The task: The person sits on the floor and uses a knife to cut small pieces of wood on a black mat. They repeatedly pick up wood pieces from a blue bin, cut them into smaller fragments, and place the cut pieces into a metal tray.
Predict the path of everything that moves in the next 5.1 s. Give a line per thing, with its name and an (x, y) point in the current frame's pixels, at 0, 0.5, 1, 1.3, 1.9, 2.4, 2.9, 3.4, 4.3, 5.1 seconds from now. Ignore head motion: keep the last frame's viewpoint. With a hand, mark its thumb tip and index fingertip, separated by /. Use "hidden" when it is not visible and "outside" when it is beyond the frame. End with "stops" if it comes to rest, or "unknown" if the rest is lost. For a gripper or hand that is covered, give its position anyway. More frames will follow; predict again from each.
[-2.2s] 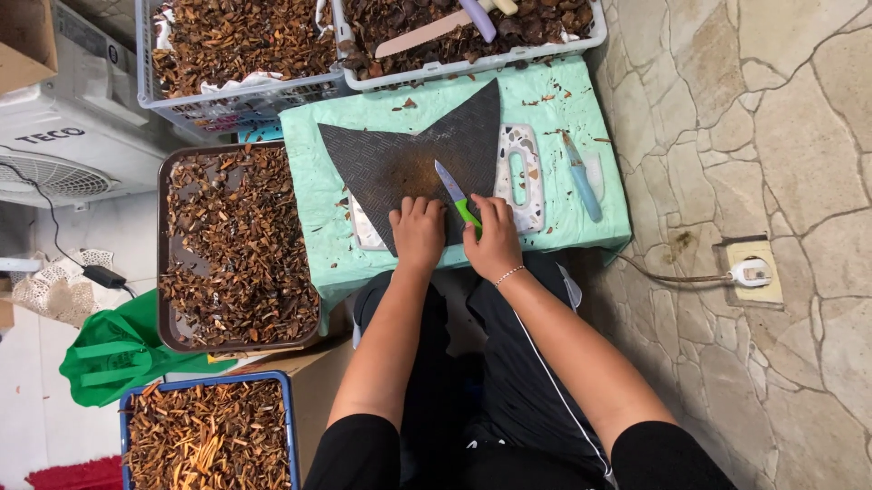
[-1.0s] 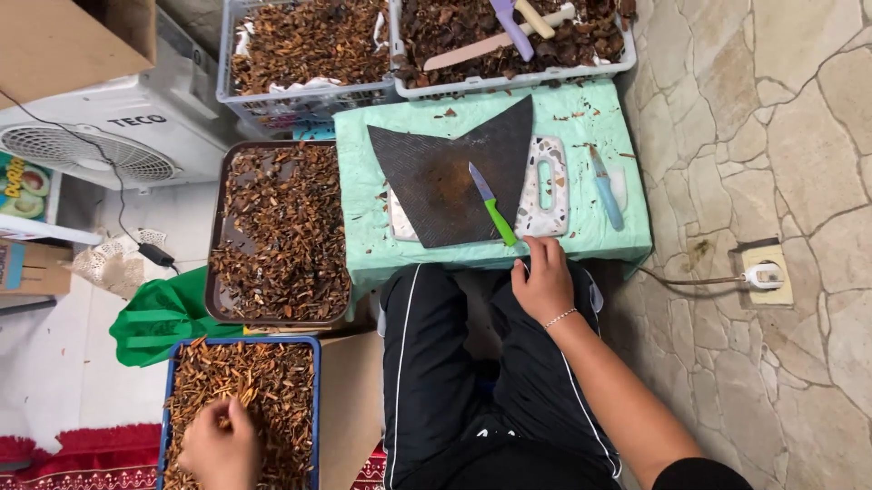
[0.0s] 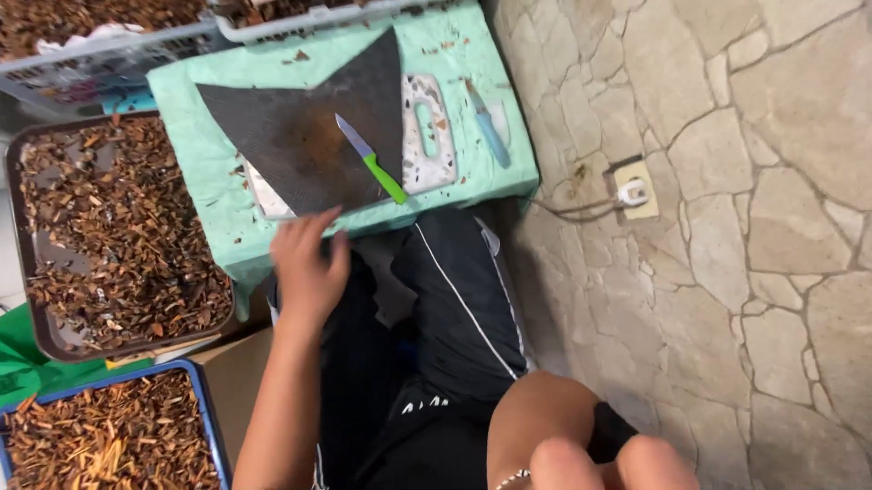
green-handled paring knife: (369, 158) (369, 158) (369, 158) (369, 158) (356, 166) (379, 171) (375, 182) stops
left hand: (338, 236)/(338, 215) (379, 169)/(367, 154) (371, 164)/(360, 154) (368, 153)/(363, 161) (338, 173)/(335, 175) (350, 173)/(349, 174) stops

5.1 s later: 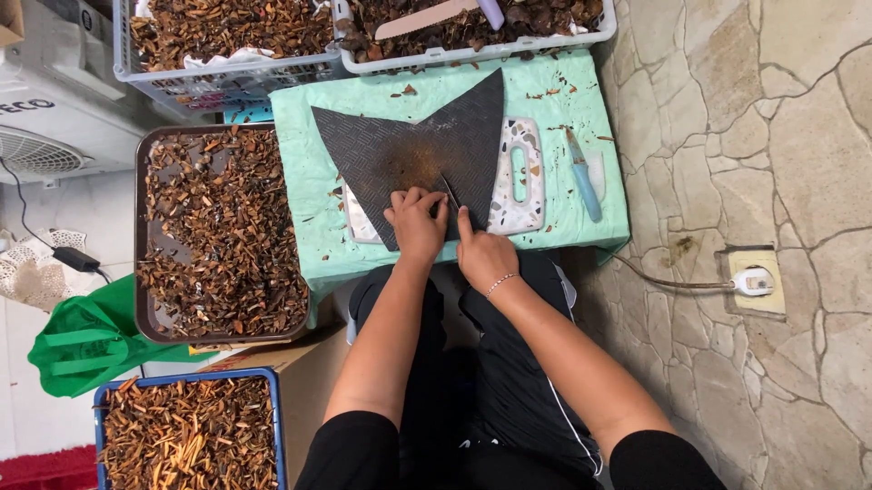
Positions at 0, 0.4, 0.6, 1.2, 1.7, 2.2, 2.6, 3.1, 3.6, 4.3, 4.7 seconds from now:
green-handled paring knife: (459, 210) (458, 214) (458, 210) (458, 216) (475, 186) stops
left hand: (442, 200)/(442, 202) (442, 203)/(442, 203) (442, 203)/(442, 204) (439, 205)/(440, 202) (442, 204)/(441, 201) (440, 204)/(438, 204) (418, 223)/(416, 222) (190, 451)/(187, 445) outside/(183, 489) (202, 384)/(187, 365) (259, 250)/(258, 247)
right hand: (466, 241)/(463, 209) (466, 246)/(459, 215) (465, 242)/(461, 209) (470, 241)/(462, 211) (479, 218)/(485, 188) (473, 218)/(488, 186) (479, 213)/(497, 184) (491, 213)/(503, 189) (490, 216)/(499, 195) (491, 213)/(501, 193) (489, 206)/(499, 186)

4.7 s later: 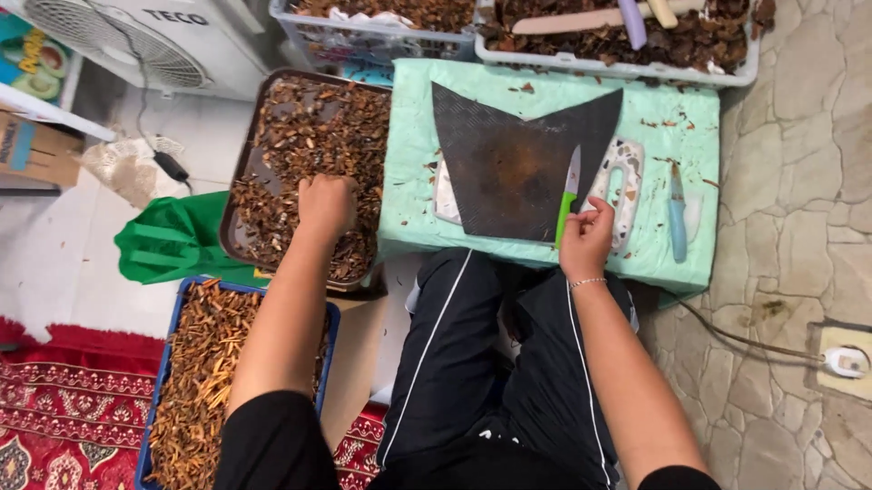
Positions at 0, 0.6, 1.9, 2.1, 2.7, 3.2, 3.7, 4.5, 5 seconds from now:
green-handled paring knife: (568, 195) (568, 195) (556, 216) (554, 217) (554, 218) (552, 216) (551, 213) (546, 211) (553, 234)
left hand: (348, 197)/(347, 195) (346, 192)/(347, 188) (538, 204)/(540, 202) (538, 203)/(540, 203) (538, 204)/(539, 204) (538, 204)/(539, 205) (537, 206)/(540, 205) (536, 209)/(541, 206) (532, 203)/(536, 203)
right hand: (576, 217)/(592, 201) (578, 216)/(594, 200) (553, 243)/(561, 212) (552, 242)/(558, 215) (553, 240)/(557, 216) (545, 245)/(554, 218) (543, 247)/(552, 218) (542, 238)/(547, 211) (548, 258)/(556, 236)

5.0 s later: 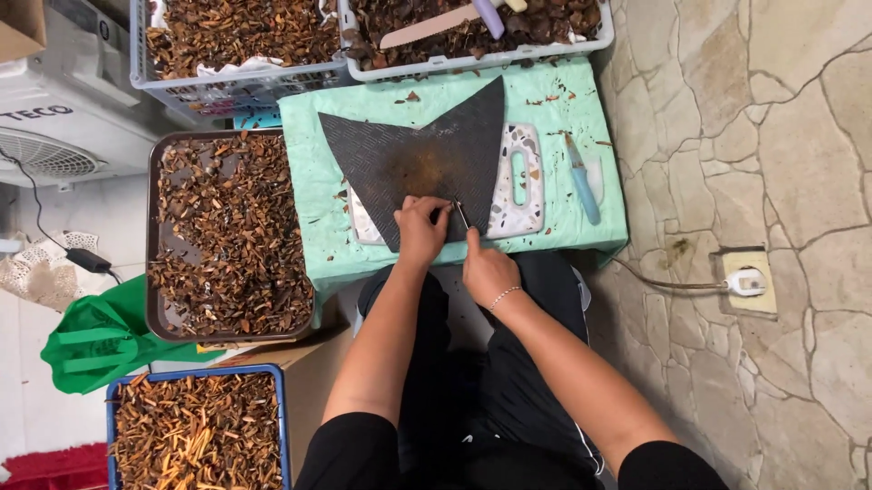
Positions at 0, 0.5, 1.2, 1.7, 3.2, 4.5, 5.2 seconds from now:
right hand: (471, 256)/(473, 232) (477, 238)/(484, 227) (472, 240)/(480, 228) (470, 244)/(481, 235) (468, 242)/(479, 228) (476, 252)/(485, 242) (469, 250)/(478, 242)

